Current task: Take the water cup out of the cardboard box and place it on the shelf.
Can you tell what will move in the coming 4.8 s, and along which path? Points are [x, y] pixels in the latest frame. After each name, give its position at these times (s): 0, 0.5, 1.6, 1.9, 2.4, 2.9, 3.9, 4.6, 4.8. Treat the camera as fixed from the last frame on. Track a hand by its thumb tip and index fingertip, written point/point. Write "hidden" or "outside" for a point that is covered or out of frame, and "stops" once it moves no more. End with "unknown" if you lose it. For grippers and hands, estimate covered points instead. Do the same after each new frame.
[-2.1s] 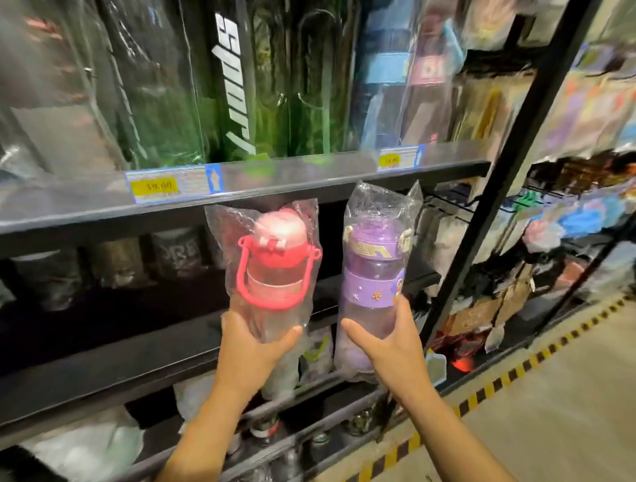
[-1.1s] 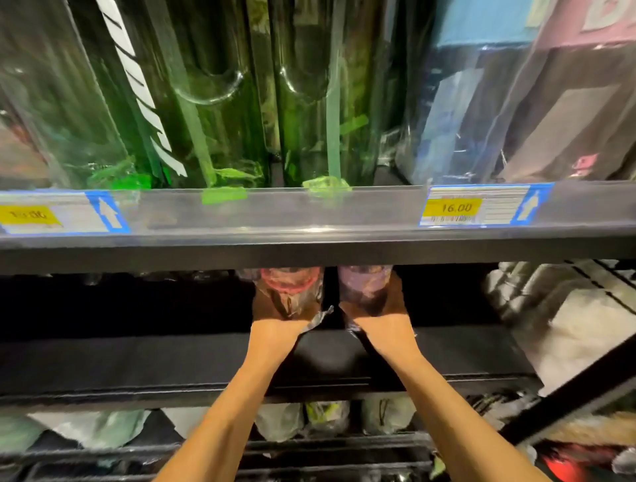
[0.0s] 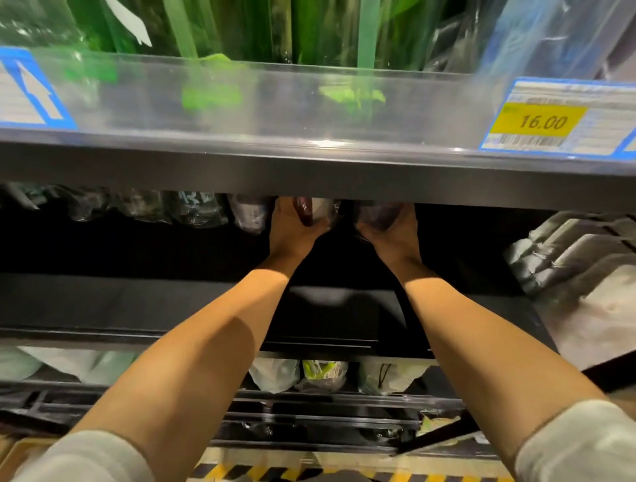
red-pink bottle with red handle: [312, 209] [307, 213] [307, 195] stops
purple bottle with flower band: [380, 213] [379, 216] [386, 195] stops
left hand: [329, 220]/[301, 188] [313, 233]/[281, 197] outside outside outside outside outside outside outside
right hand: [361, 223]/[385, 207] [365, 236]/[411, 216] outside outside outside outside outside outside outside

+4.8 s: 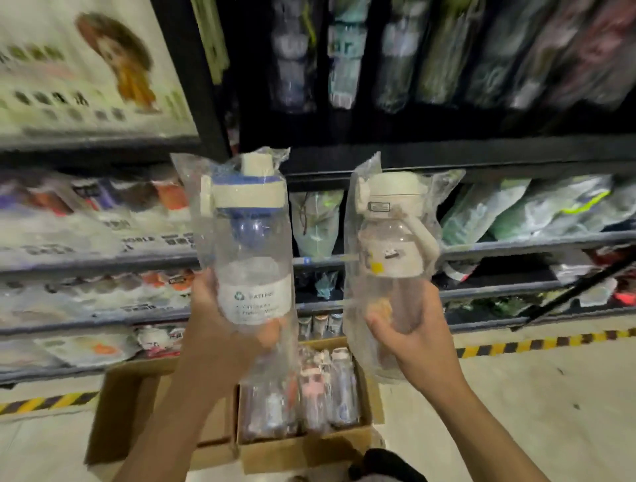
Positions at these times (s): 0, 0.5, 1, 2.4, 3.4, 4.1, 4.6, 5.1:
clear bottle with blue and white lid: [253, 268] [283, 162] [278, 120] [283, 103] [293, 86] stops
clear bottle with cream lid and strap: [394, 273] [424, 137] [381, 92] [344, 95] [349, 85] stops
clear CHEER bottle with white lid: [344, 388] [344, 388] [344, 388] [344, 388] [344, 388] [344, 388] [343, 378] [341, 373]
left hand: [281, 330]/[235, 278] [338, 189]/[267, 133] [339, 130]/[282, 93] [306, 122]/[268, 90] [290, 244]/[272, 226] [298, 392]/[286, 388] [291, 394]/[260, 388] [296, 394]/[274, 386]
right hand: [370, 314]/[396, 273] [398, 177]/[424, 141] [362, 128]/[386, 84] [336, 125]/[351, 95] [342, 240]/[360, 208] [324, 387]/[336, 371] [330, 389]/[356, 383] [330, 385]/[348, 380]

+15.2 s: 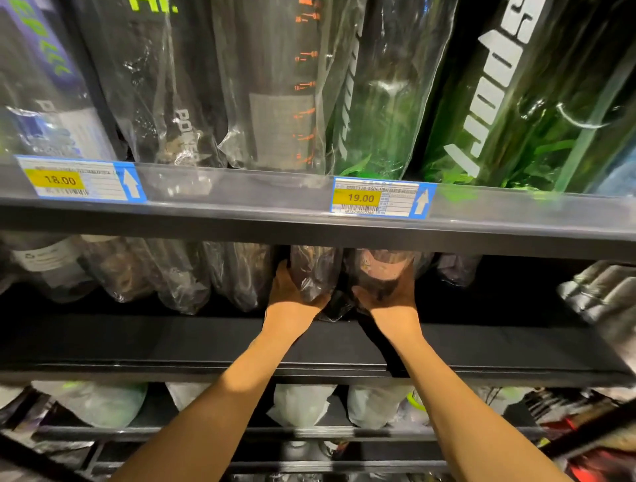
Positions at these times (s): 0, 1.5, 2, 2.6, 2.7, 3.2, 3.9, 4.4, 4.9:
left hand: [328, 292]/[286, 259] outside outside outside outside outside outside outside unknown
right hand: [354, 290]/[391, 259] outside outside outside outside outside outside outside outside

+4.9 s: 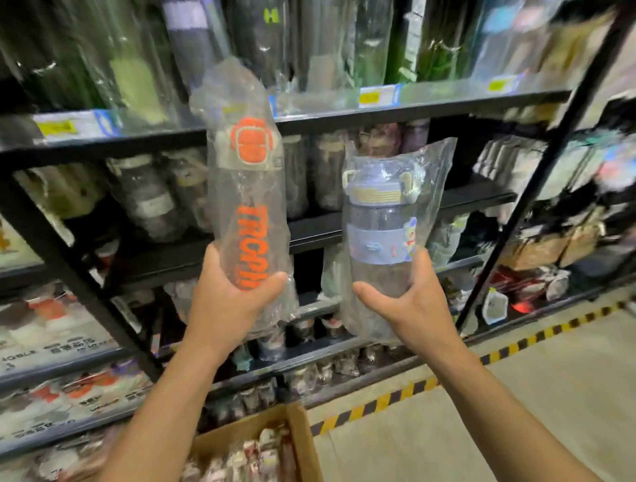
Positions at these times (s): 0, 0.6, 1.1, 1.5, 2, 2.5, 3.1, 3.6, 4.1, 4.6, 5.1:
clear bottle with orange lettering and latch: [251, 224] [433, 180] [434, 165] [451, 160] [442, 158] [414, 166] [413, 164] [413, 159] stops
blue bottle with cartoon band: [382, 250] [548, 200] [501, 162] [486, 152] [477, 152] [448, 161] [440, 160] stops
left hand: [284, 275]/[249, 243] [452, 221]/[414, 189] [444, 197]/[424, 172] [452, 192]/[437, 166] [445, 180]/[426, 167] [419, 181]/[401, 178] [416, 175]/[391, 164] [415, 182]/[391, 188] [413, 230]/[397, 221] [392, 322]/[375, 318] [261, 413]/[238, 398]
right hand: [353, 285]/[383, 238] [519, 225]/[550, 192] [481, 181]/[503, 157] [466, 172]/[485, 150] [463, 167]/[478, 144] [438, 178]/[453, 181] [428, 172]/[434, 158] [441, 177]/[454, 183] [453, 226]/[460, 212] [438, 314]/[439, 289] [322, 389]/[331, 357]

